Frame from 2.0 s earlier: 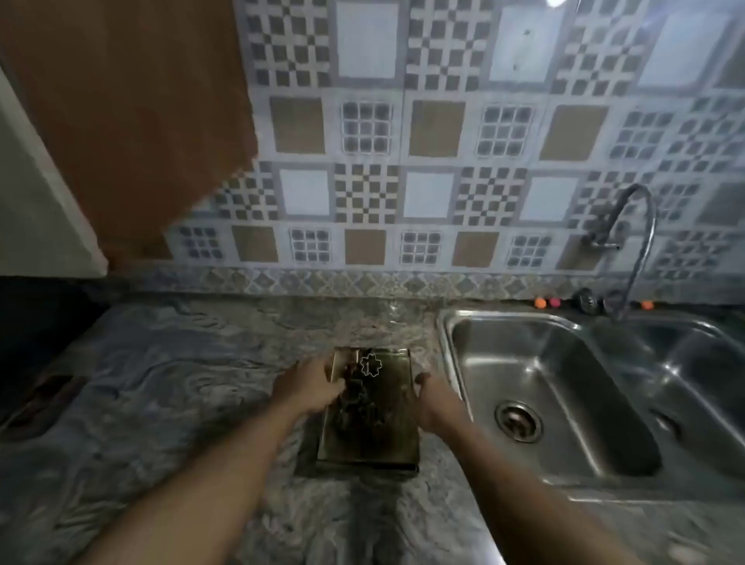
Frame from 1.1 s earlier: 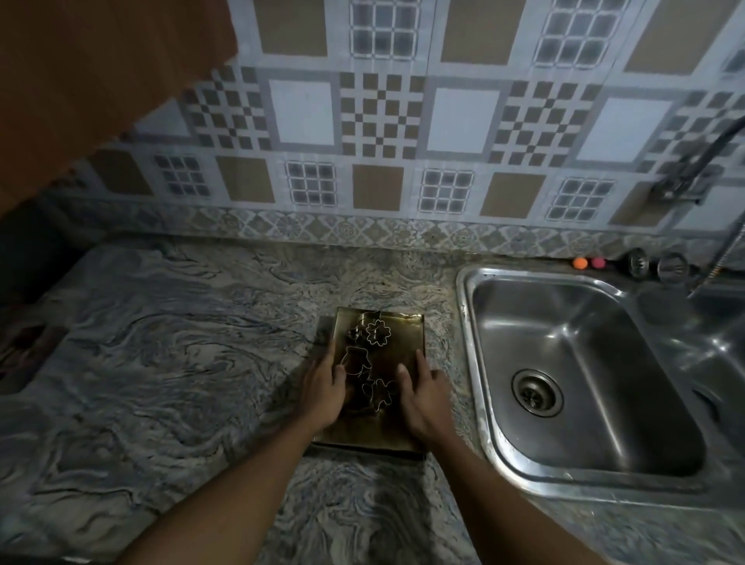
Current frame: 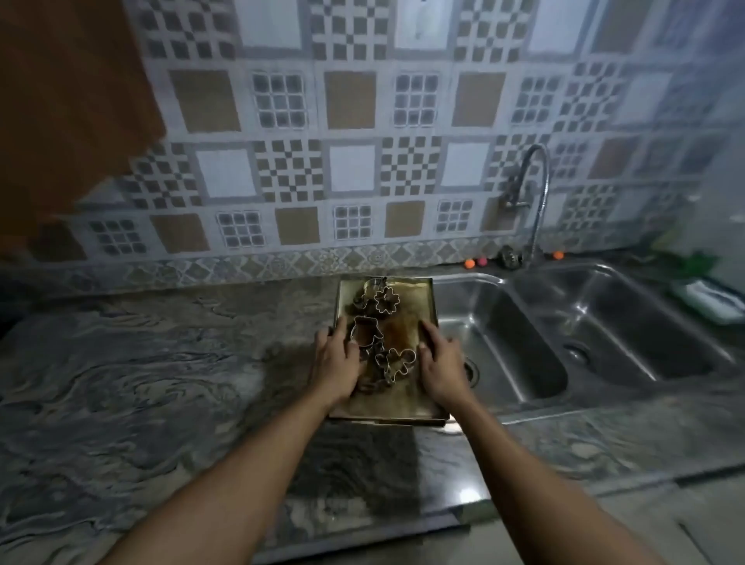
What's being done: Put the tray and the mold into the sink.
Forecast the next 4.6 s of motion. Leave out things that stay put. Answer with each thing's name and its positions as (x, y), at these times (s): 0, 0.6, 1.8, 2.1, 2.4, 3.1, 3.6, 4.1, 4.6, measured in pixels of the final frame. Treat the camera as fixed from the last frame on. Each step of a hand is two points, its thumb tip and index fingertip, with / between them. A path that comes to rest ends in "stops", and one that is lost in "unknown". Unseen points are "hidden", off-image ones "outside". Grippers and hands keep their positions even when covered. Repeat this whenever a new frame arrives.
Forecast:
stained golden baking tray: (387, 348) (656, 363) (599, 325) (583, 330) (577, 336) stops
bunch of metal cookie cutter molds: (380, 332) (624, 344) (578, 325) (562, 333) (558, 339) (567, 335) stops
left hand: (352, 335)/(341, 310) (623, 345)/(592, 318) (581, 324)/(560, 313) (567, 332)/(546, 321) (564, 338)/(542, 326) (609, 351)/(557, 313) (598, 348)/(547, 309) (597, 348)/(554, 315) (603, 343)/(554, 314)
right hand: (422, 340)/(423, 315) (693, 357)/(688, 330) (616, 326)/(609, 311) (599, 330)/(589, 315) (596, 335)/(584, 322) (573, 313)/(565, 303) (557, 312)/(544, 307) (570, 323)/(560, 314) (571, 317)/(562, 315)

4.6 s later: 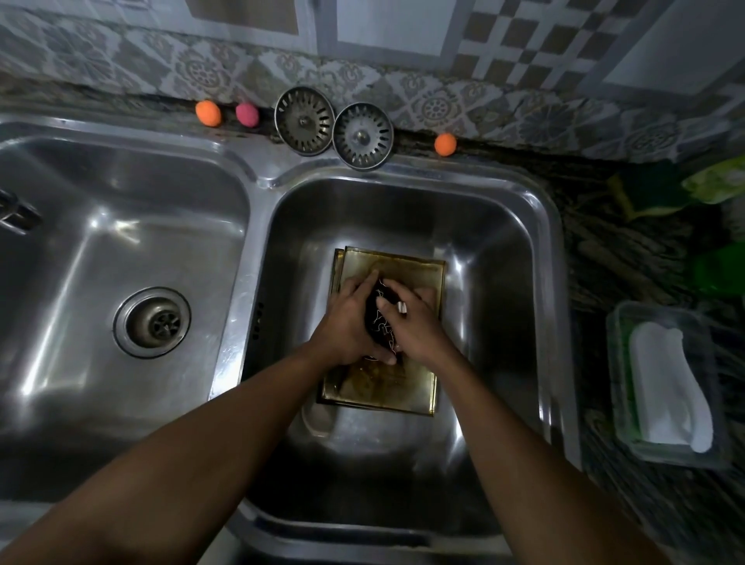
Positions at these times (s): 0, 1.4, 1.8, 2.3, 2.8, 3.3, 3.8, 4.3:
bunch of metal cookie cutter molds: (384, 317) (370, 436) (368, 440) (374, 449) (375, 442) stops
left hand: (395, 367)/(373, 272) (367, 501)/(366, 385) (360, 453)/(361, 396) (357, 453)/(352, 408) (355, 366)/(343, 336) (337, 339)/(338, 322) (323, 334)/(332, 316) (333, 313)/(340, 295)
right hand: (379, 296)/(384, 278) (364, 456)/(367, 403) (375, 451)/(365, 413) (392, 456)/(374, 433) (420, 369)/(417, 350) (428, 332)/(436, 316) (434, 335)/(438, 318) (452, 333)/(451, 314)

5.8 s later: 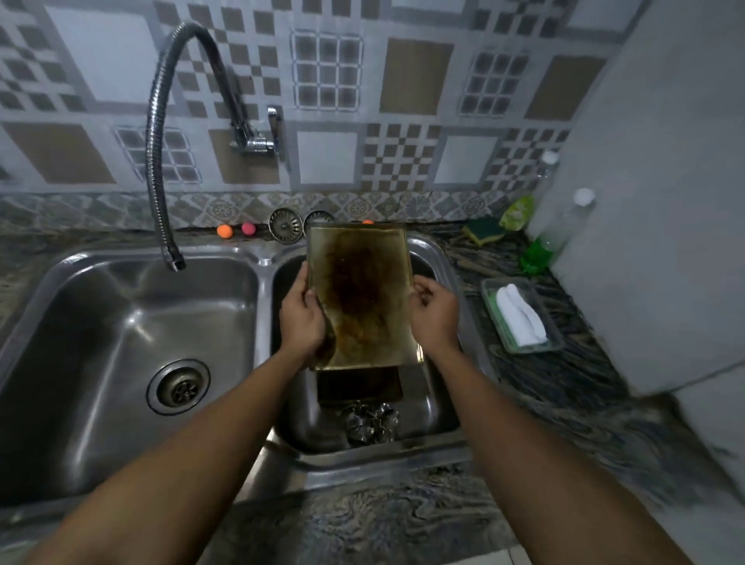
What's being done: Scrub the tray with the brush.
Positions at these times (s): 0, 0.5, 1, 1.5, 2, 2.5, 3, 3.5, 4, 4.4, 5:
stained golden baking tray: (362, 296) (383, 291) (391, 288) (394, 288) (405, 288) (418, 295) (414, 292) (415, 285) (401, 260) (391, 257) (396, 270)
white scrub brush with green bristles: (518, 316) (515, 314) (510, 306) (523, 295) (515, 258) (416, 240) (418, 239) (399, 231) (377, 259) (381, 278) (424, 262)
left hand: (308, 288)/(305, 261) (332, 286)/(329, 256) (344, 283)/(339, 255) (346, 283)/(343, 253) (357, 279)/(354, 249) (368, 275)/(369, 247) (364, 274)/(365, 245) (368, 264)/(367, 238) (351, 256)/(346, 230) (344, 257)/(336, 230) (348, 261)/(342, 235)
right hand: (414, 291)/(411, 277) (513, 302)/(521, 290) (518, 292)/(516, 279) (535, 279)/(533, 265) (531, 242)/(532, 226) (429, 220)/(427, 198) (429, 233)/(428, 202) (411, 220)/(409, 195) (387, 251)/(382, 222) (390, 275)/(380, 250) (436, 243)/(432, 224)

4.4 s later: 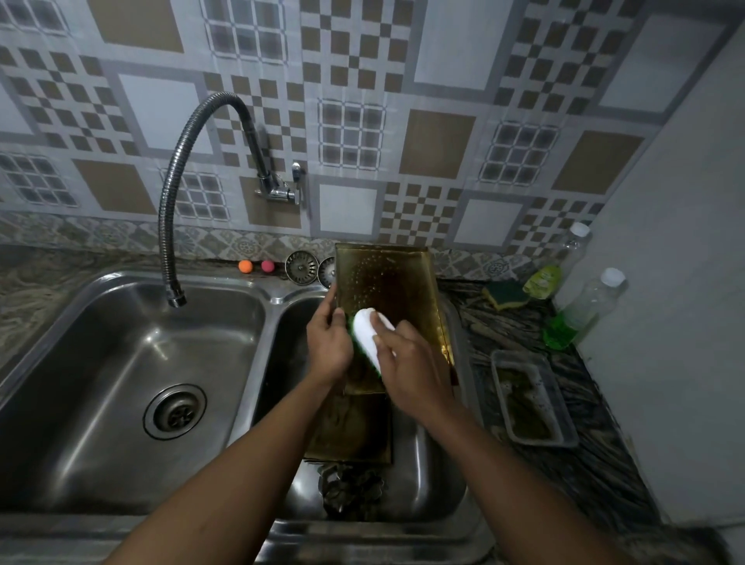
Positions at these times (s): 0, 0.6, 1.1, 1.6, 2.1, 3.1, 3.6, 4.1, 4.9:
stained golden baking tray: (389, 317) (391, 331) (404, 340) (406, 341) (381, 316) (386, 320) (372, 308) (384, 315) (384, 301)
white scrub brush with green bristles: (370, 339) (421, 327) (424, 299) (378, 291) (394, 330) (416, 322) (445, 313) (443, 297) (443, 286)
left hand: (338, 311)/(336, 283) (341, 316)/(340, 289) (352, 319)/(353, 291) (357, 318)/(359, 291) (334, 303)/(333, 276) (339, 307)/(335, 280) (314, 299)/(311, 271) (330, 306)/(325, 280) (394, 281)/(364, 240)
right hand: (377, 338)/(372, 310) (434, 310)/(434, 289) (433, 278)/(439, 262) (394, 274)/(394, 250) (402, 313)/(399, 288) (428, 309)/(427, 281) (442, 300)/(432, 297) (433, 300)/(432, 295) (425, 294)/(424, 284)

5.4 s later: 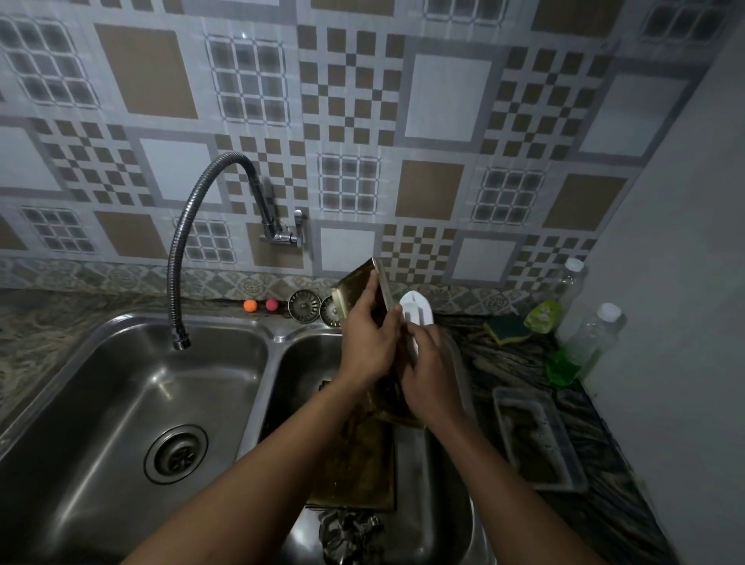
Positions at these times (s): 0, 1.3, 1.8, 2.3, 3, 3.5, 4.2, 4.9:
stained golden baking tray: (375, 338) (385, 386) (389, 385) (372, 356) (349, 338) (350, 344) (381, 361) (371, 350)
white scrub brush with green bristles: (416, 319) (391, 332) (376, 315) (354, 345) (382, 386) (411, 371) (410, 326) (383, 346)
left hand: (398, 306)/(378, 268) (341, 339)/(336, 309) (348, 336)/(348, 309) (328, 314)/(325, 292) (301, 316)/(286, 299) (303, 319)/(287, 301) (332, 321)/(321, 295) (332, 308)/(322, 282)
right hand: (395, 344)/(400, 314) (403, 310)/(403, 282) (385, 295)/(385, 267) (364, 327)/(361, 295) (388, 374)/(384, 343) (418, 359)/(419, 327) (420, 312)/(422, 283) (392, 331)/(389, 299)

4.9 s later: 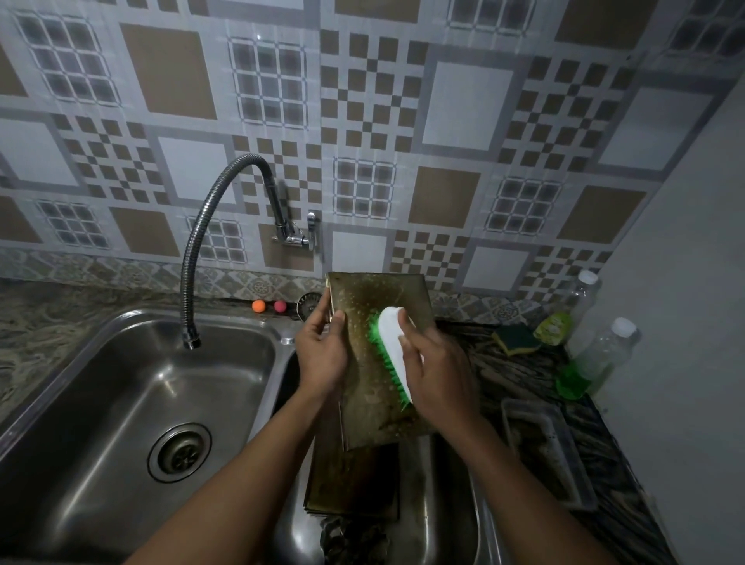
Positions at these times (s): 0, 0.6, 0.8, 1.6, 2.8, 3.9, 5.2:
stained golden baking tray: (382, 358) (371, 381) (377, 387) (379, 369) (304, 390) (151, 421) (164, 451)
white scrub brush with green bristles: (393, 353) (532, 419) (533, 444) (542, 443) (542, 443) (542, 443) hidden
left hand: (344, 313)/(334, 287) (333, 336)/(322, 309) (341, 343)/(328, 314) (364, 336)/(339, 294) (258, 401)/(255, 354) (111, 430)/(126, 399) (114, 476)/(130, 462)
right hand: (404, 339)/(403, 307) (539, 406)/(545, 388) (539, 433)/(544, 413) (377, 410)/(398, 350) (362, 403)/(367, 368) (201, 438)/(200, 420) (176, 477)/(189, 476)

